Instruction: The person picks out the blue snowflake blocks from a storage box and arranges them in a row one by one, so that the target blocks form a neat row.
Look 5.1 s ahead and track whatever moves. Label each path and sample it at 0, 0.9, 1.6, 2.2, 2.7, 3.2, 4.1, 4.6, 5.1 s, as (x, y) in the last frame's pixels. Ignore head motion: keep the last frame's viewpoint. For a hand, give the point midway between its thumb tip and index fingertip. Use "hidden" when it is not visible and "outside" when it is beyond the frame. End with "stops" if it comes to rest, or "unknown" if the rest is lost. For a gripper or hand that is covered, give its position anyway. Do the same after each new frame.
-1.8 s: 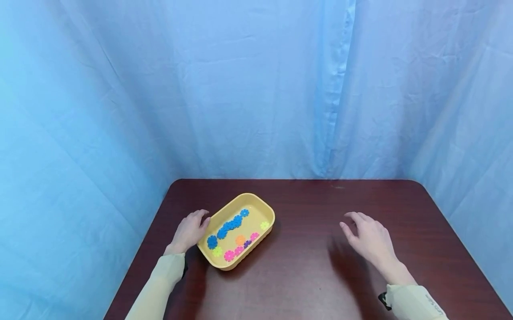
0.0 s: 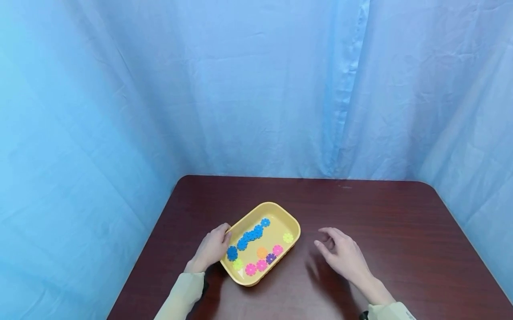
yellow plastic storage box: (260, 244) (269, 252) stops
left hand: (236, 232) (245, 239) stops
right hand: (320, 236) (304, 232) (294, 232) (283, 231) (275, 232) (269, 235) (265, 241) stops

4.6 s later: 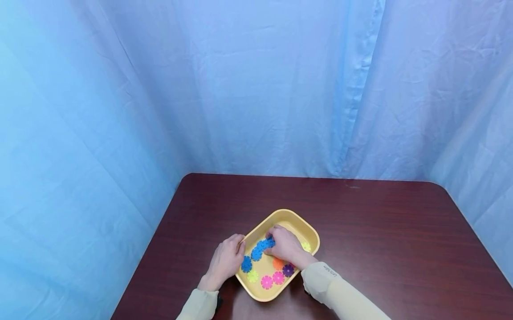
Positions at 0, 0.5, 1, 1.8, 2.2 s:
blue snowflake block: (270, 243) (270, 244) (269, 239) (277, 231) (282, 227)
right hand: (269, 244) (268, 245) (269, 240) (278, 232) (283, 228)

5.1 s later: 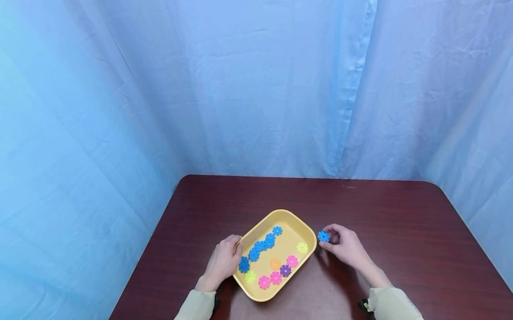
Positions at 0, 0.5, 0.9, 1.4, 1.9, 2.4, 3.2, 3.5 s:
right hand: (325, 236) (323, 240) (323, 243) (322, 244) (322, 245) (323, 240) (316, 223) (310, 222)

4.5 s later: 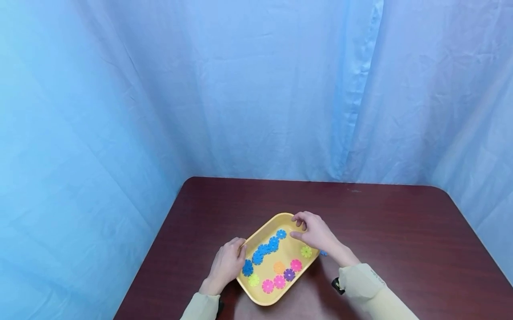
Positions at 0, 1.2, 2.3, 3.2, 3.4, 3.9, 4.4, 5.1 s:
blue snowflake block: (274, 243) (274, 243) (273, 246) (274, 244) (274, 243) (275, 240) (279, 237) (283, 236)
right hand: (295, 227) (278, 237) (275, 246) (274, 244) (274, 243) (276, 240) (279, 237) (285, 236)

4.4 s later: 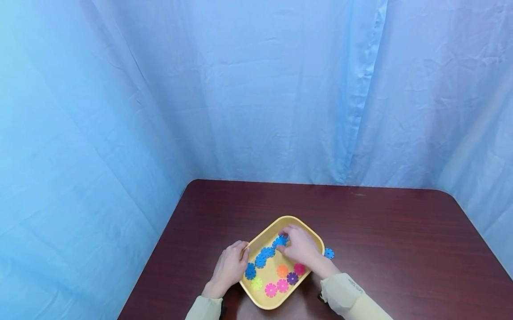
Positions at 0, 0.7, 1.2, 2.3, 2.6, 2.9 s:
blue snowflake block: (282, 240) (287, 239) (294, 238) (313, 232) (319, 233) (328, 234)
right hand: (282, 241) (288, 239) (295, 238) (314, 232) (320, 232) (327, 234)

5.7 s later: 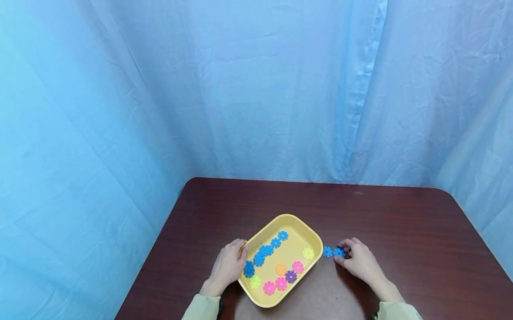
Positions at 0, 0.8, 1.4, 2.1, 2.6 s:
right hand: (339, 251) (341, 243) (339, 236) (327, 227) (315, 224)

